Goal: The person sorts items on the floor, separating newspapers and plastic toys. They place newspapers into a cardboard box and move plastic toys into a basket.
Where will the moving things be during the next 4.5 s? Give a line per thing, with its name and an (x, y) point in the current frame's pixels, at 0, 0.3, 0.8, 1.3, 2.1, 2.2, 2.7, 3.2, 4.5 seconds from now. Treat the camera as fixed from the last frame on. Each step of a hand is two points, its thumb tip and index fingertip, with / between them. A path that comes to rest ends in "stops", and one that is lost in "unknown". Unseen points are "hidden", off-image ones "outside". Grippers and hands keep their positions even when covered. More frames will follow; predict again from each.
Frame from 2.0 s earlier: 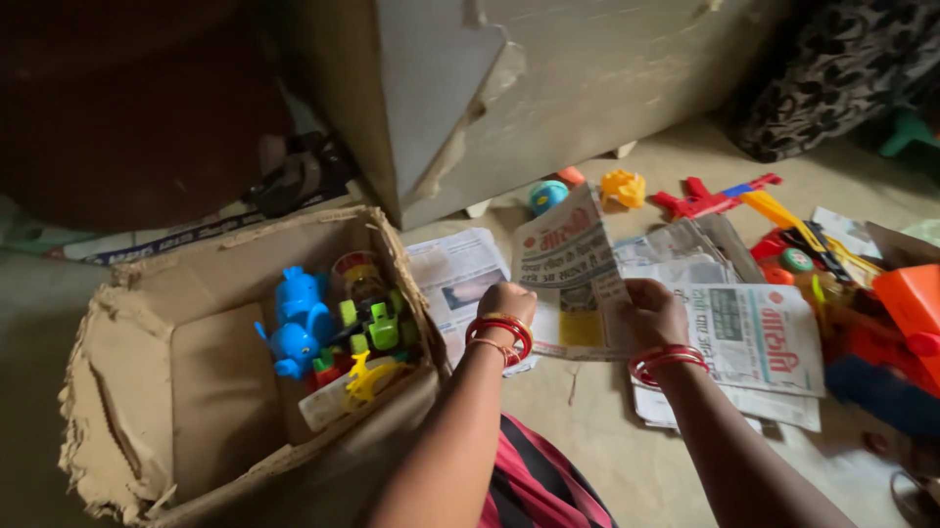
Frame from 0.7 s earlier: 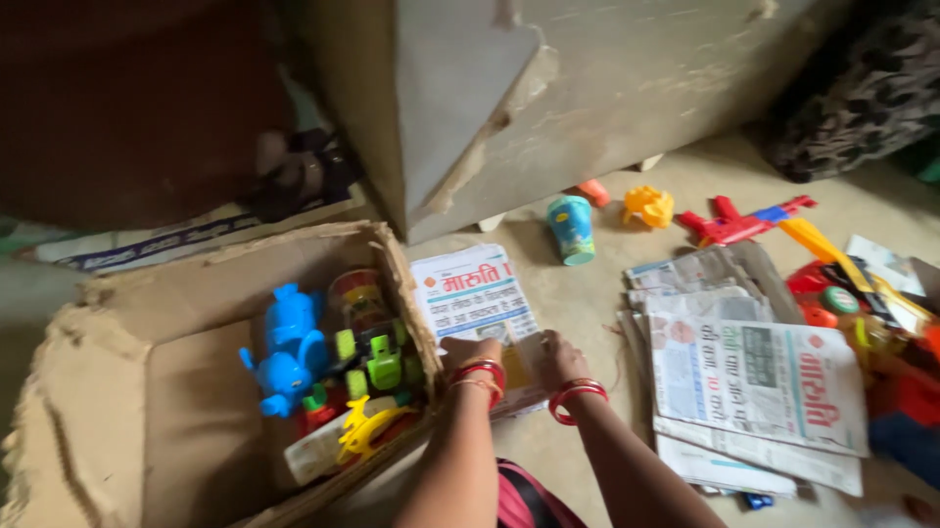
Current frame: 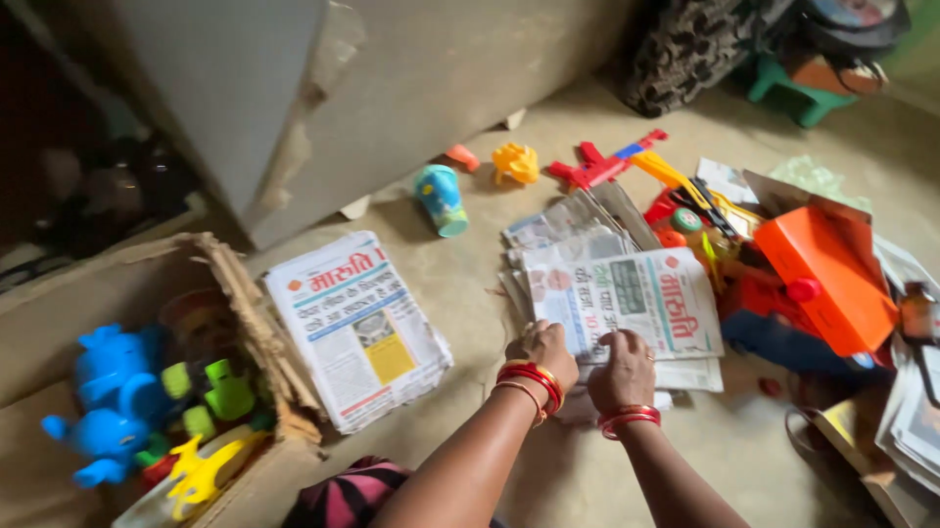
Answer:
newspaper with red masthead and portrait photo: (623, 305) (623, 305) (626, 304) (577, 301) (369, 290) (348, 320) (351, 315) (355, 332) (355, 332)
folded newspaper with dense text columns: (673, 374) (673, 374) (673, 374) (673, 374) (673, 374) (673, 374) (673, 374) (673, 374) (644, 305)
left hand: (563, 355)/(557, 340) (583, 375)/(568, 327) (581, 381)/(571, 331) (524, 325)/(491, 309) (353, 323)/(340, 334) (362, 337)/(345, 349) (363, 343)/(355, 356) (527, 335)/(496, 316) (583, 338)/(586, 328)
right hand: (610, 364)/(603, 339) (632, 377)/(655, 357) (618, 348)/(629, 350) (608, 334)/(606, 321) (426, 283)/(418, 261) (416, 314)/(418, 282) (421, 349)/(425, 335) (529, 356)/(527, 333) (641, 329)/(640, 315)

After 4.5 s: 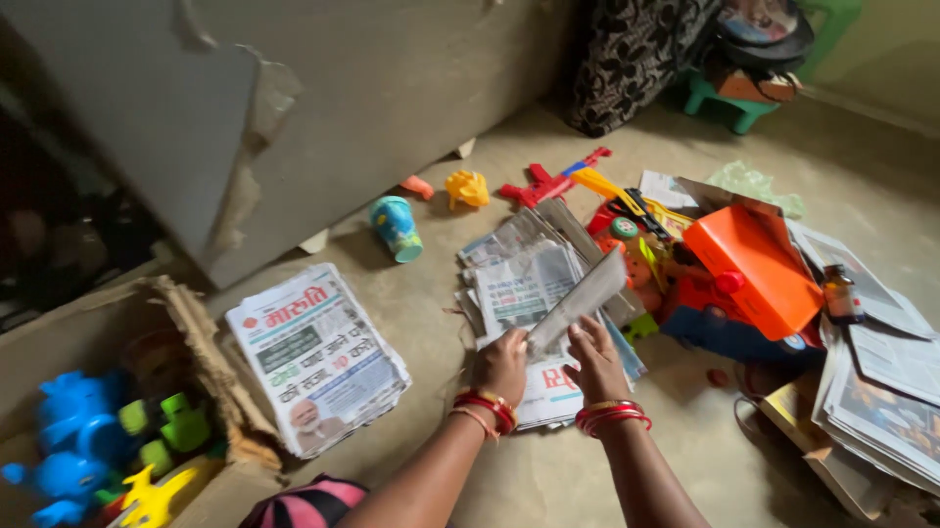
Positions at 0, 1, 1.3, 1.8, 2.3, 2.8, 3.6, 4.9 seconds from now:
folded newspaper with dense text columns: (573, 305) (334, 306) (328, 334) (319, 340) (321, 356) (321, 356) (321, 356) hidden
newspaper with red title and teal-topped photo: (536, 330) (536, 330) (536, 330) (536, 330) (538, 328) (524, 331) (531, 333) (317, 341)
left hand: (525, 342)/(528, 333) (301, 338)/(260, 333) (318, 346)/(287, 365) (326, 353)/(288, 377) (419, 333)/(406, 335) (503, 367)/(491, 356) (515, 363)/(486, 340) (325, 347)/(293, 344)
right hand: (574, 328)/(578, 316) (373, 305)/(384, 273) (387, 346)/(406, 310) (386, 364)/(390, 346) (471, 354)/(495, 320) (539, 356)/(558, 332) (569, 349)/(575, 335) (376, 347)/(377, 319)

